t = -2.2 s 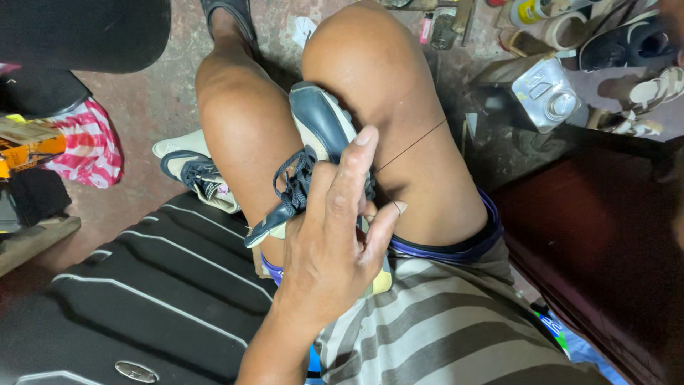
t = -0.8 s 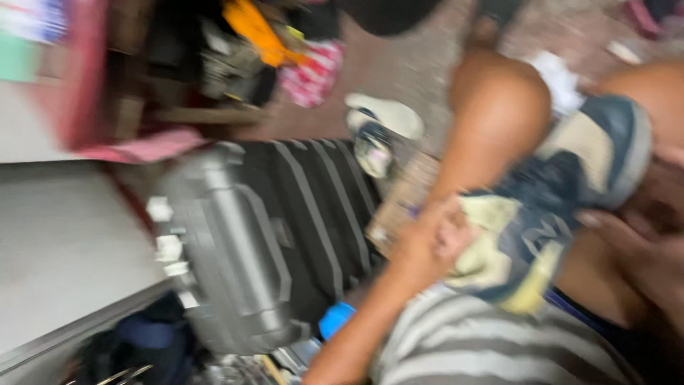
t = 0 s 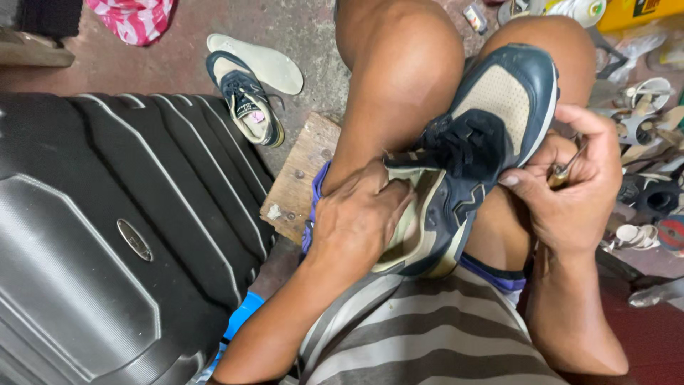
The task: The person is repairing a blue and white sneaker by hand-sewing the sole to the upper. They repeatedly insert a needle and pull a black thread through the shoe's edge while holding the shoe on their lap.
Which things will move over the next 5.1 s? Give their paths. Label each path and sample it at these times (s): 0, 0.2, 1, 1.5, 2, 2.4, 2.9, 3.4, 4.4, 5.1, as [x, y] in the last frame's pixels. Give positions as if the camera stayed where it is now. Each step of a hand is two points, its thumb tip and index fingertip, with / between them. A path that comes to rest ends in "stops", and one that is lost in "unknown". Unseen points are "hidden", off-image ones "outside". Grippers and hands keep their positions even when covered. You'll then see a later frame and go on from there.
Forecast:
blue and white sneaker: [470, 166] [468, 169] [458, 167] [454, 171] [422, 175] [435, 176] [447, 166] [478, 160] [420, 215] [404, 201]
wooden-handled sewing awl: [560, 173] [555, 175] [539, 170] [538, 176] [552, 167] [627, 168] [602, 166] [575, 163] [562, 219] [524, 196]
black thread: hidden hidden [479, 168] [458, 165] [515, 136] [464, 176] [522, 121] [541, 111] [533, 146] [533, 146]
left hand: [407, 197]/[405, 188] [373, 213]/[377, 228] [300, 220]/[297, 225] [415, 217]/[426, 195] [411, 194]/[412, 183] [429, 204]/[426, 186] [415, 216]/[418, 215] [461, 270]/[455, 218] [346, 209]/[395, 162] [363, 242]/[388, 183]
right hand: [503, 166]/[557, 120] [498, 180]/[553, 124] [480, 175]/[529, 116] [483, 187]/[533, 115] [511, 195]/[550, 113] [592, 164]/[600, 169] [493, 150]/[523, 155] [550, 146]/[551, 149] [551, 229]/[565, 198] [531, 218]/[528, 186]

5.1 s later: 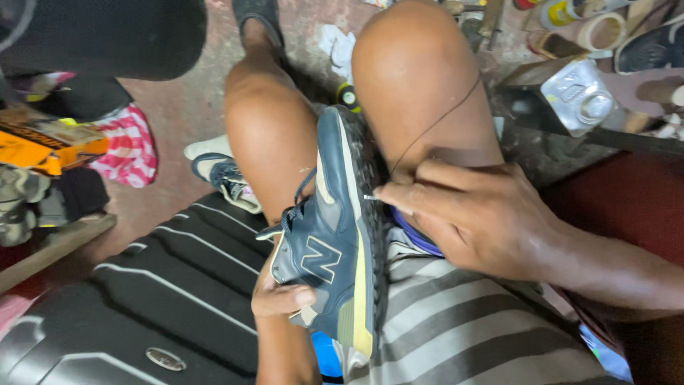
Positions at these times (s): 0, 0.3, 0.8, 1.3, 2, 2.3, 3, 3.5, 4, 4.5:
blue and white sneaker: [333, 233] [349, 223] [345, 219] [354, 215] [350, 217] [380, 219] [386, 218] [366, 193] [371, 197] [366, 203]
wooden-handled sewing awl: [390, 201] [418, 178] [420, 160] [422, 172] [427, 162] [467, 159] [477, 166] [467, 190] [472, 186] [466, 176]
black thread: [433, 123] [433, 123] [433, 123] [433, 123] hidden hidden [323, 259] [483, 104] [454, 110] [449, 116]
left hand: [302, 292]/[318, 222] [351, 280]/[347, 231] [351, 268]/[347, 228] [367, 265]/[358, 230] [344, 257]/[341, 238] [235, 258]/[243, 259] [252, 306]/[261, 303] [343, 233]/[357, 234] [362, 213]/[372, 198] [355, 206]/[366, 194]
right hand: [411, 214]/[385, 192] [414, 178]/[395, 166] [400, 164]/[379, 159] [422, 170]/[395, 159] [401, 165]/[400, 163] [443, 162]/[440, 155] [451, 164]/[448, 160] [429, 194]/[423, 186] [447, 194]/[442, 185] [458, 182]/[447, 171]

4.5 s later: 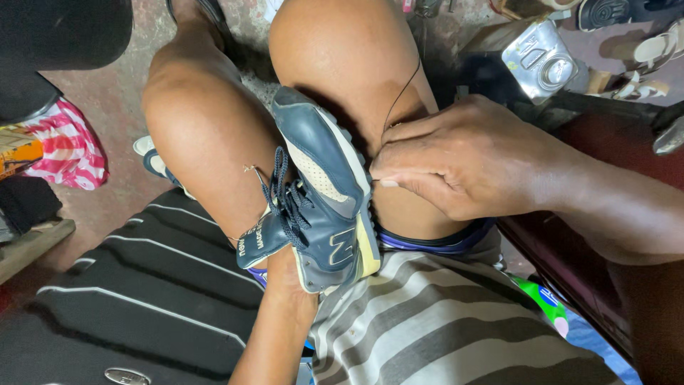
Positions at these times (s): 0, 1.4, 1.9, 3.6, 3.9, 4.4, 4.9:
blue and white sneaker: [318, 198] [308, 200] [313, 169] [280, 156] [281, 162] [311, 193] [299, 192]
wooden-handled sewing awl: [401, 178] [469, 109] [463, 155] hidden [399, 188] [419, 152] [385, 151]
black thread: [401, 94] [391, 140] [406, 167] [398, 130] [399, 126] [378, 153] [374, 141]
left hand: [306, 203]/[318, 188] [279, 267]/[277, 243] [398, 186]/[398, 158] [395, 210]/[313, 130] [382, 212]/[319, 142] [291, 272]/[283, 241] [240, 280]/[236, 310]
right hand: [392, 184]/[381, 173] [415, 118]/[472, 108] [412, 178]/[454, 155] unknown

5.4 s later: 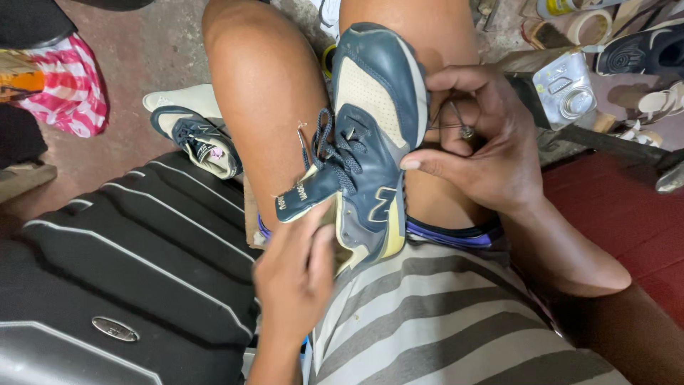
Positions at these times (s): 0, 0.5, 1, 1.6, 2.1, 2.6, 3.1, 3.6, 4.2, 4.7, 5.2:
blue and white sneaker: [366, 148] [347, 163] [353, 167] [353, 146] [344, 159] [331, 203] [326, 208] [320, 200] [336, 194] [333, 196] [340, 180]
wooden-handled sewing awl: [467, 130] [487, 129] [506, 117] [516, 107] [523, 100] [463, 147] [395, 201] [399, 176] [433, 146] [444, 156] [417, 138]
black thread: [436, 118] [424, 118] [477, 52] [446, 49] [444, 66] [442, 80] stops
left hand: [311, 235]/[311, 207] [336, 200]/[339, 202] [346, 201]/[356, 195] [330, 212]/[346, 187] [358, 241]/[362, 173] [267, 233]/[332, 204] [264, 233]/[330, 203] [275, 265]/[293, 192] [338, 254]/[336, 203] [340, 264]/[332, 217] [355, 243]/[346, 218]
right hand: [403, 159]/[432, 83] [436, 180]/[452, 70] [463, 130]/[477, 133] [373, 106]/[400, 109] [555, 67]/[499, 79] [480, 132]/[476, 106] [408, 208]/[385, 183] [423, 198]/[398, 161] [419, 143]/[402, 135] [428, 157]/[400, 138] [439, 147]/[400, 124]

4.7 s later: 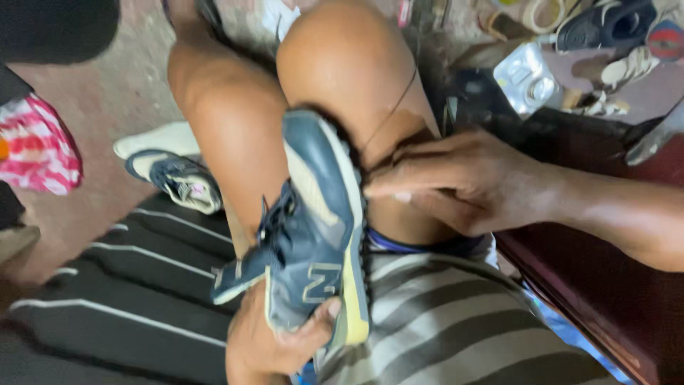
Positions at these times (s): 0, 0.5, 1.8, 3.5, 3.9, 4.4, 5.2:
blue and white sneaker: [315, 235] [319, 216] [328, 222] [341, 186] [345, 203] [347, 207] [345, 191]
wooden-handled sewing awl: [411, 192] [385, 173] hidden hidden [434, 172] [427, 168] [455, 172]
black thread: [390, 112] [390, 112] hidden hidden [418, 108] [418, 112] [419, 95]
left hand: [333, 301]/[318, 256] [344, 279]/[332, 255] [485, 371]/[483, 346] [291, 272]/[307, 274] [331, 253]/[341, 233] [309, 290]/[306, 287] [330, 223]/[338, 205]
right hand: [397, 194]/[366, 182] [407, 177]/[366, 163] [345, 209]/[304, 206] [437, 137]/[420, 132] [421, 175]/[403, 164] [424, 174]/[406, 163] [430, 174]/[406, 168]

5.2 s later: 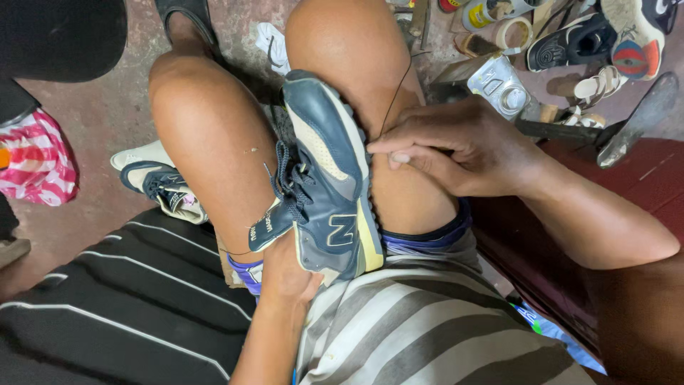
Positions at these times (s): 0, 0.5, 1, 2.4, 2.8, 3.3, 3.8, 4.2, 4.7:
blue and white sneaker: [326, 184] [319, 189] [314, 193] [296, 201] [295, 198] [344, 123] [344, 123] [318, 126] [298, 138]
wooden-handled sewing awl: [422, 150] [401, 150] hidden hidden [407, 84] [419, 107] [389, 128] [435, 133] [400, 35]
black thread: [395, 94] [394, 93] [397, 80] hidden [360, 117] [358, 123] [364, 112] [388, 151] [366, 87]
left hand: [312, 218]/[321, 202] [309, 209]/[320, 188] [307, 213]/[320, 192] [291, 231]/[302, 212] [281, 249]/[287, 224] [349, 169]/[328, 146] [335, 125]/[316, 87] [366, 159]/[349, 64] [363, 171]/[285, 68]
right hand: [399, 154]/[375, 147] [402, 158]/[384, 146] [392, 144]/[375, 136] [344, 153]/[374, 114] [371, 108]/[419, 76] [386, 135]/[436, 109] [361, 150]/[354, 105] [405, 164]/[412, 153] [414, 39]/[422, 2]

